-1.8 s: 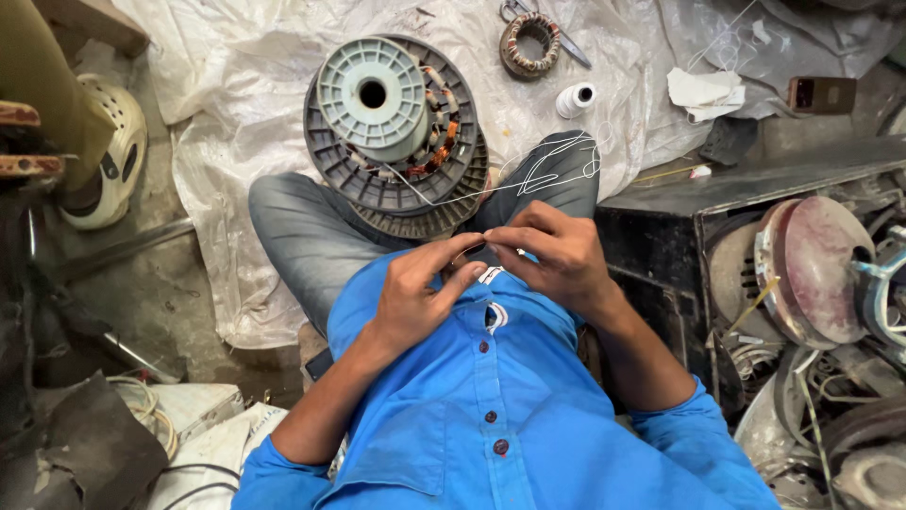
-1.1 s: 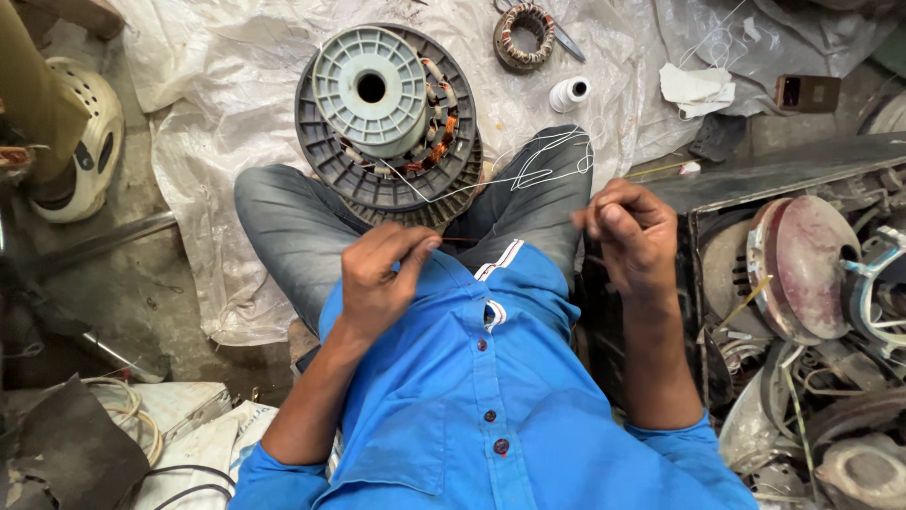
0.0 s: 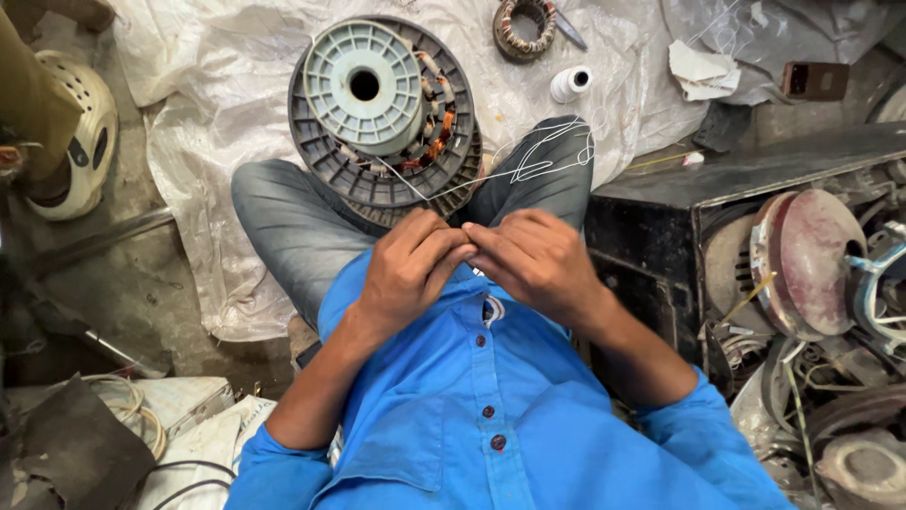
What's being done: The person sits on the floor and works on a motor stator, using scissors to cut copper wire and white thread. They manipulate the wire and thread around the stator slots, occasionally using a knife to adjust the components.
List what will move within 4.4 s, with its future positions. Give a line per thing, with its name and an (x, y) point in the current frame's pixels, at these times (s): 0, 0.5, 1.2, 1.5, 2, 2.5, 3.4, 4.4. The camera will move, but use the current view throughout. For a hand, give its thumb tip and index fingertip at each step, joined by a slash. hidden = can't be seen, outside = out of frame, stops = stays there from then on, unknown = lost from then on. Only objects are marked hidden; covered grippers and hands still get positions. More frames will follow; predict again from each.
metal scissors: (553, 14) (553, 14) (553, 14) (553, 14) outside outside (590, 212) (470, 280)
thin piece of copper wire: (469, 238) (472, 247) (435, 260) (390, 289) hidden hidden hidden hidden
left hand: (473, 247)/(462, 238) (471, 287)/(472, 263) (403, 256)/(417, 256) (360, 250)/(371, 250) (375, 249)/(379, 246) (372, 233)/(376, 229) (377, 242)/(379, 234) (340, 274)/(344, 264)
right hand: (469, 256)/(467, 223) (492, 248)/(495, 236) (541, 127)/(537, 127) (575, 44)/(579, 43) (547, 47)/(562, 23) (557, 36)/(564, 41) (679, 181)/(658, 187) (508, 295)/(500, 251)

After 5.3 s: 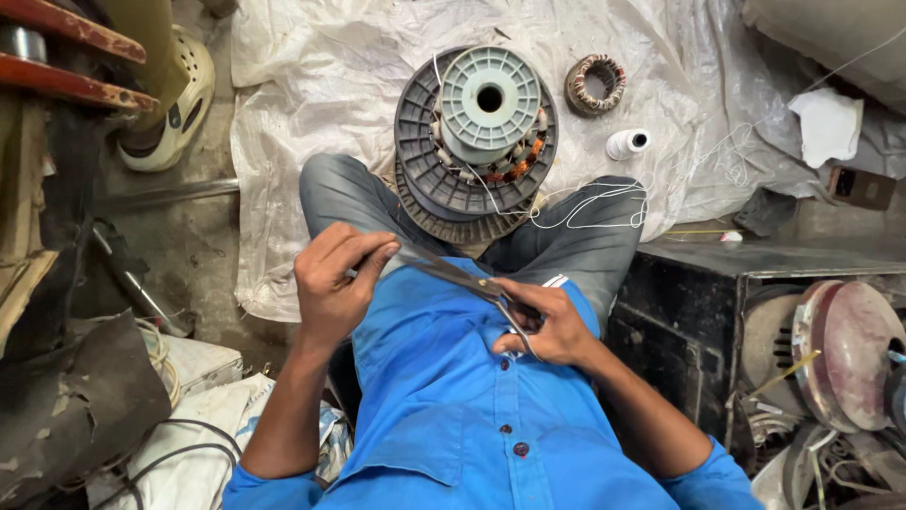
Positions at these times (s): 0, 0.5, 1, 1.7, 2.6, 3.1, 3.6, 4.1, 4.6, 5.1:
metal scissors: (478, 286) (478, 272) (551, 285) (586, 78) (555, 27) stops
small grey spool of copper wire: (486, 108) (486, 108) (486, 108) (486, 108) (486, 108) (475, 88) (346, 258) (332, 296) (324, 223) (352, 214)
thin piece of copper wire: (398, 248) (397, 246) hidden hidden (494, 264) hidden hidden hidden hidden hidden
left hand: (395, 244)/(389, 238) (405, 252)/(394, 247) (409, 249)/(405, 243) (461, 280)/(459, 271) (496, 270)/(496, 254) (493, 138)/(495, 23) (362, 299)/(331, 187) (347, 335)/(328, 238) (288, 283)/(262, 165) (345, 243)/(281, 168)
right hand: (496, 354)/(494, 281) (490, 335)/(490, 268) (528, 326)/(531, 265) (579, 105)/(588, 78) (495, 280)/(478, 250) (493, 298)/(488, 291) (477, 311)/(478, 300) (462, 333)/(455, 335) (436, 352)/(428, 356) (431, 284)/(421, 282)

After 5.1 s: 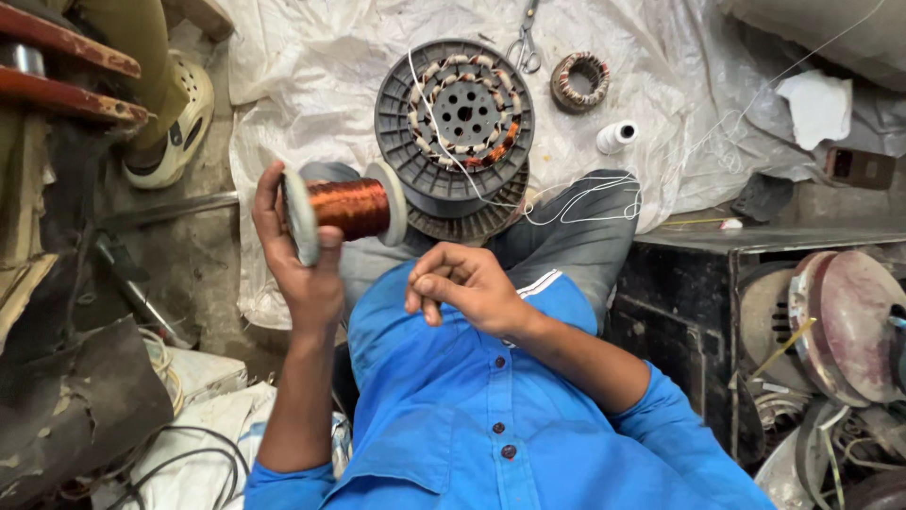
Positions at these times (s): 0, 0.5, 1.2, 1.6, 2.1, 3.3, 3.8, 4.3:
small grey spool of copper wire: (345, 210) (360, 251) (400, 261) (423, 265) (450, 239) (425, 177) (470, 138) (466, 128)
left hand: (336, 232)/(276, 169) (339, 270)/(311, 194) (391, 275)/(364, 203) (420, 283)/(393, 205) (453, 260)/(418, 181) (413, 164)/(387, 129) (444, 157)/(437, 124) (451, 119)/(451, 115)
right hand: (425, 275)/(416, 274) (475, 261)/(473, 254) (663, 480)/(657, 484) (474, 259)/(472, 206) (492, 164)/(490, 156) (463, 205)/(470, 189) (490, 158)/(493, 142) (481, 146)/(479, 130)

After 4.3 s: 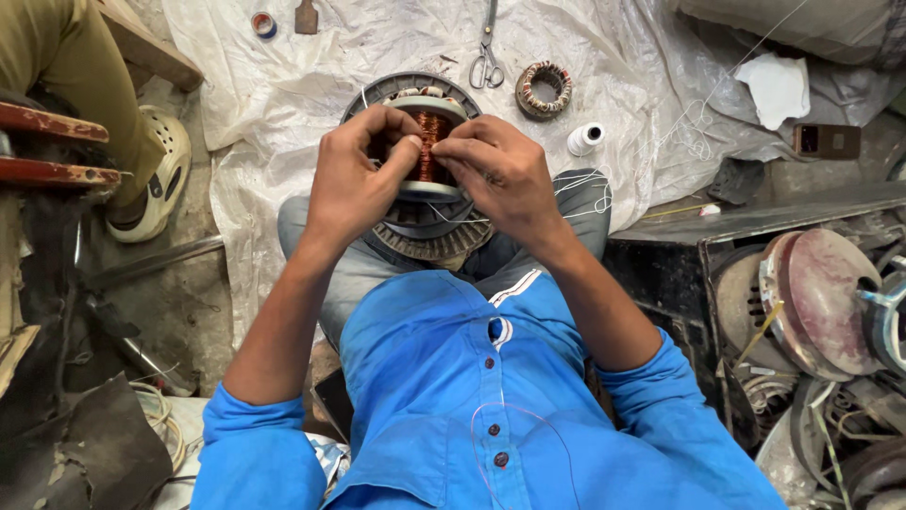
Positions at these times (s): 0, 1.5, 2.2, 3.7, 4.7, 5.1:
small grey spool of copper wire: (428, 147) (422, 152) (413, 150) (416, 149) (409, 158) (410, 159)
left hand: (413, 140)/(413, 137) (425, 151)/(421, 143) (405, 143)/(398, 132) (424, 153)/(419, 140) (408, 153)/(403, 140) (387, 161)/(376, 154)
right hand: (444, 162)/(440, 147) (437, 157)/(448, 149) (446, 153)/(446, 139) (439, 157)/(445, 129) (435, 169)/(434, 152) (458, 145)/(458, 136)

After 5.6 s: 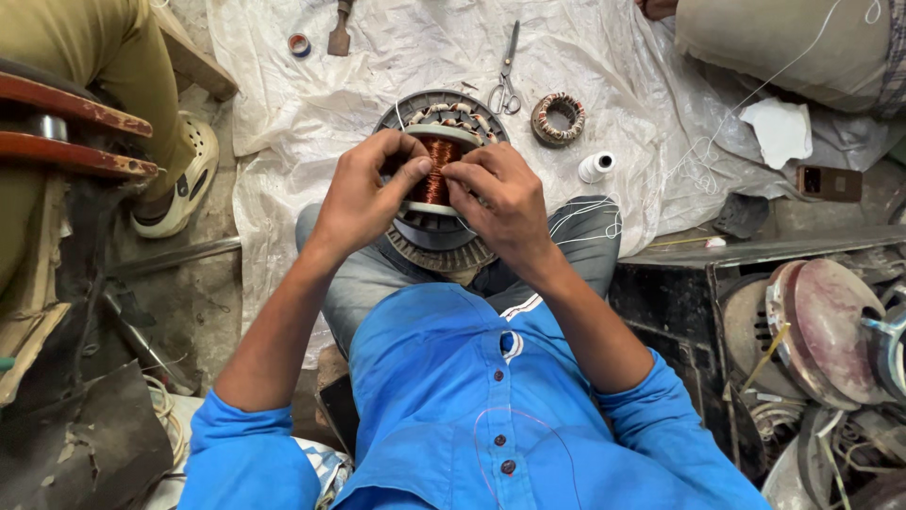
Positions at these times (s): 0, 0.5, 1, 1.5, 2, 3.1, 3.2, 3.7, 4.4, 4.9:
left hand: (426, 162)/(419, 155) (432, 180)/(430, 164) (432, 185)/(432, 167) (431, 174)/(433, 156) (430, 169)/(420, 165) (424, 156)/(420, 156) (430, 170)/(422, 165) (429, 164)/(425, 157) (433, 162)/(423, 153) (436, 183)/(434, 162)
right hand: (452, 183)/(449, 168) (450, 183)/(447, 169) (445, 181)/(451, 167) (440, 174)/(450, 165) (441, 170)/(448, 162) (455, 168)/(463, 162) (460, 159)/(468, 157) (447, 176)/(450, 163) (442, 175)/(451, 159) (450, 178)/(456, 158)

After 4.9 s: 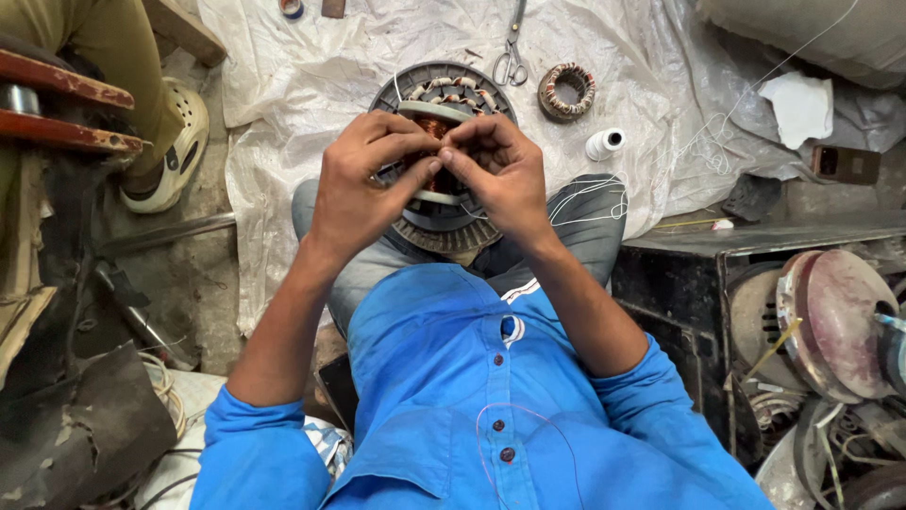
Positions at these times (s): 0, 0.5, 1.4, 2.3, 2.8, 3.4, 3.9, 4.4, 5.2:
small grey spool of copper wire: (436, 153) (429, 155) (423, 149) (363, 188) (253, 282) (287, 293) (300, 271) stops
thin piece of copper wire: (508, 404) (508, 404) (508, 404) (508, 404) (473, 452) (489, 311) (496, 242) (505, 250) (469, 237)
left hand: (434, 163)/(432, 141) (418, 145)/(409, 140) (380, 153)/(377, 155) (376, 240)/(358, 189) (265, 288)/(233, 288) (288, 264)/(281, 263) (494, 262)/(489, 258) (466, 274)/(480, 277) (408, 253)/(412, 247)
right hand: (449, 157)/(456, 136) (439, 168)/(442, 143) (431, 202)/(446, 178) (383, 261)/(377, 232) (588, 469)/(594, 451) (477, 279)/(486, 276) (501, 221)/(497, 213) (549, 199)/(547, 189) (546, 210)/(547, 200)

